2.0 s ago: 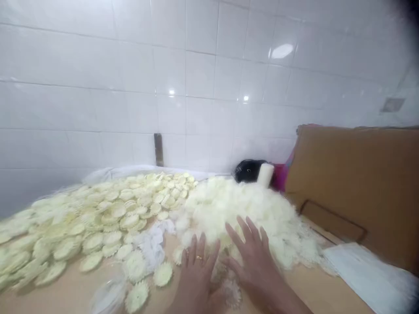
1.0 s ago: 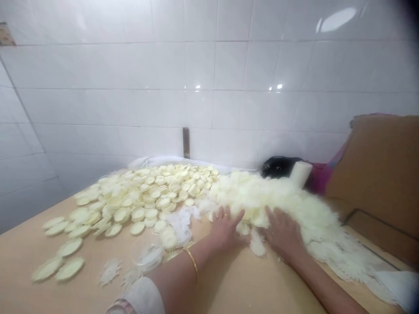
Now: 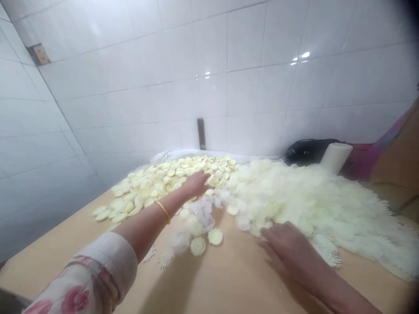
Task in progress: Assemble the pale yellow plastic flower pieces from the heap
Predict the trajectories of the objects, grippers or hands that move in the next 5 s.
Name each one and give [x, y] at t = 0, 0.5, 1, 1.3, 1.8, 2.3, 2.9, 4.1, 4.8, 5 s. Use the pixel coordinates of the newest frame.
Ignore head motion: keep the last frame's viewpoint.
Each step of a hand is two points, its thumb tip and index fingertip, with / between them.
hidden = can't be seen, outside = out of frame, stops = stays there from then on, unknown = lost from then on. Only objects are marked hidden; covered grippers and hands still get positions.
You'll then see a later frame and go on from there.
pale yellow toothed petal stack: hidden hidden hidden hidden [239, 232] [237, 241] [235, 242] [235, 242] [243, 233] [247, 226]
left hand: [210, 186]/[211, 178] [211, 186]/[222, 178] [210, 183]/[218, 182] [204, 176]/[215, 175] [225, 241]/[241, 241] [235, 243]/[235, 238] [221, 188]/[219, 184] [214, 218]/[213, 223] [228, 241]/[233, 229] [226, 233]/[228, 222]
right hand: [262, 238]/[267, 248] [250, 231]/[252, 242] [254, 226]/[257, 238] [256, 225]/[257, 236] [258, 222]/[259, 231] [249, 234]/[247, 238] [253, 229]/[253, 238] [251, 232]/[253, 241] [253, 232]/[254, 242] [259, 228]/[259, 238]

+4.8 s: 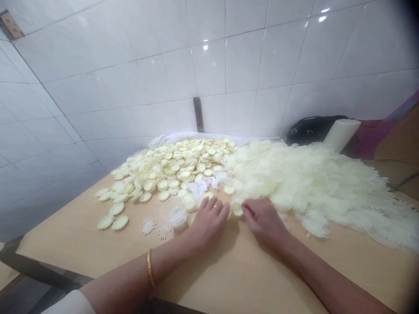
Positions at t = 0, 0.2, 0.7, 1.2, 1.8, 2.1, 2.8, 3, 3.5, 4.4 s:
pale yellow toothed petal stack: [236, 209] [241, 203] [248, 199] [244, 207] [240, 208] [236, 217] [238, 223] [239, 223] [236, 225] [240, 216]
left hand: [223, 217]/[228, 207] [221, 211]/[223, 201] [248, 196]/[247, 199] [237, 215]/[232, 218] [191, 224]/[176, 232] [218, 227]/[216, 222] [205, 215]/[203, 210] [191, 220]/[181, 218] [196, 219]/[186, 214] [235, 221]/[240, 213]
right hand: [247, 208]/[247, 218] [253, 205]/[253, 214] [257, 196]/[254, 202] [249, 202]/[252, 212] [247, 205]/[251, 215] [245, 215]/[250, 225] [248, 218]/[252, 228] [248, 218]/[252, 228] [245, 218]/[250, 230] [247, 212]/[255, 223]

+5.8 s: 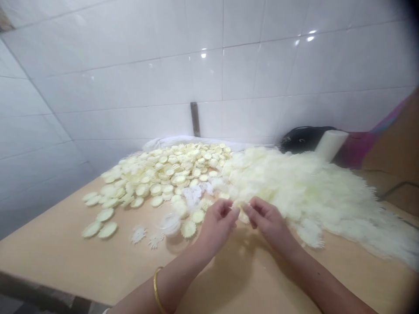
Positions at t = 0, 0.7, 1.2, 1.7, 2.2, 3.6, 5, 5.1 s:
pale yellow toothed petal stack: [240, 209] [228, 239] [231, 235] [234, 215] [243, 202] [247, 213] [244, 210] [244, 210]
left hand: [239, 208]/[237, 211] [180, 234]/[170, 232] [235, 257]/[239, 251] [239, 222]/[238, 212] [253, 199]/[246, 191] [245, 198]/[249, 216] [254, 206]/[252, 213] [252, 205]/[251, 213]
right hand: [244, 205]/[255, 218] [236, 232]/[245, 241] [235, 231]/[241, 244] [240, 212]/[244, 227] [260, 190]/[260, 199] [248, 199]/[254, 212] [261, 195]/[260, 205] [255, 198]/[253, 206]

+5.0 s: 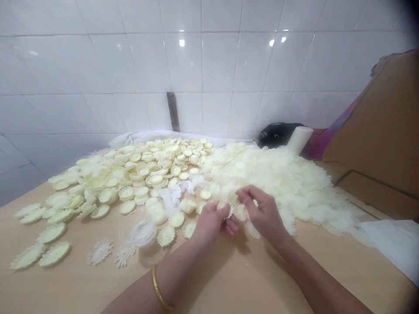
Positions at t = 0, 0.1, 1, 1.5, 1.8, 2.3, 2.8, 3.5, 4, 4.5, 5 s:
left hand: [235, 205]/[234, 212] [234, 203]/[232, 211] [241, 210]/[234, 217] [237, 207]/[235, 215] [237, 206]/[237, 211] [234, 205]/[233, 213] [225, 196]/[232, 215] [234, 203]/[231, 215] [226, 197]/[233, 218] [235, 205]/[232, 211] [235, 205]/[230, 216]
right hand: [242, 193]/[242, 203] [236, 197]/[234, 205] [232, 202]/[232, 211] [253, 183]/[258, 195] [268, 176]/[265, 181] [232, 206]/[229, 201] [233, 204]/[239, 206] [238, 196]/[236, 202] [234, 206]/[238, 209] [252, 186]/[249, 188] [234, 200]/[231, 207]

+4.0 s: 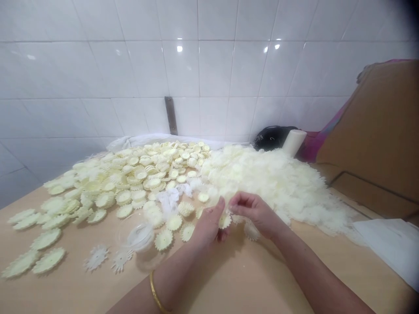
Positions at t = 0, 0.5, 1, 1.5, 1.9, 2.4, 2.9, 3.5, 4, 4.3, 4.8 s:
left hand: [223, 200]/[229, 220] [232, 208]/[229, 213] [232, 208]/[227, 218] [233, 206]/[233, 218] [230, 208]/[231, 212] [229, 205]/[227, 215] [219, 197]/[227, 214] [224, 201]/[228, 207] [232, 208]/[227, 215] [228, 204]/[225, 214] [221, 199]/[226, 216]
right hand: [230, 208]/[234, 211] [247, 188]/[245, 191] [230, 202]/[227, 209] [243, 191]/[247, 203] [257, 183]/[256, 182] [233, 199]/[229, 206] [230, 203]/[232, 213] [253, 187]/[251, 192] [237, 195]/[238, 204] [232, 199]/[227, 205] [245, 189]/[247, 197]

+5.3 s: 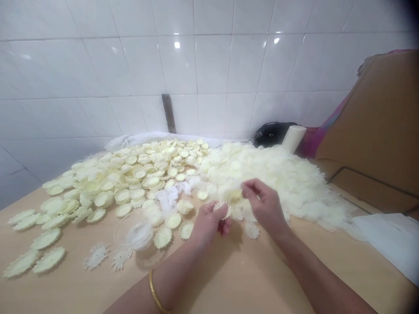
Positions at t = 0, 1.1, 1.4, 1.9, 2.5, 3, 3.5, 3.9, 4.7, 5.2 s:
pale yellow toothed petal stack: [221, 209] [223, 214] [225, 213] [223, 218] [225, 218] [225, 213] [222, 217] [231, 220] [230, 216] [210, 195]
left hand: [228, 204]/[227, 212] [222, 199]/[230, 209] [233, 207]/[232, 213] [229, 202]/[226, 216] [229, 204]/[234, 216] [233, 208]/[234, 212] [229, 203]/[228, 218] [245, 218]/[242, 225] [234, 213]/[243, 209] [217, 194]/[220, 190]
right hand: [244, 186]/[243, 193] [243, 185]/[241, 190] [246, 184]/[242, 187] [227, 205]/[224, 201] [252, 180]/[254, 184] [235, 194]/[233, 200] [225, 204]/[225, 209] [245, 189]/[239, 194] [227, 217]/[219, 228] [230, 205]/[218, 209]

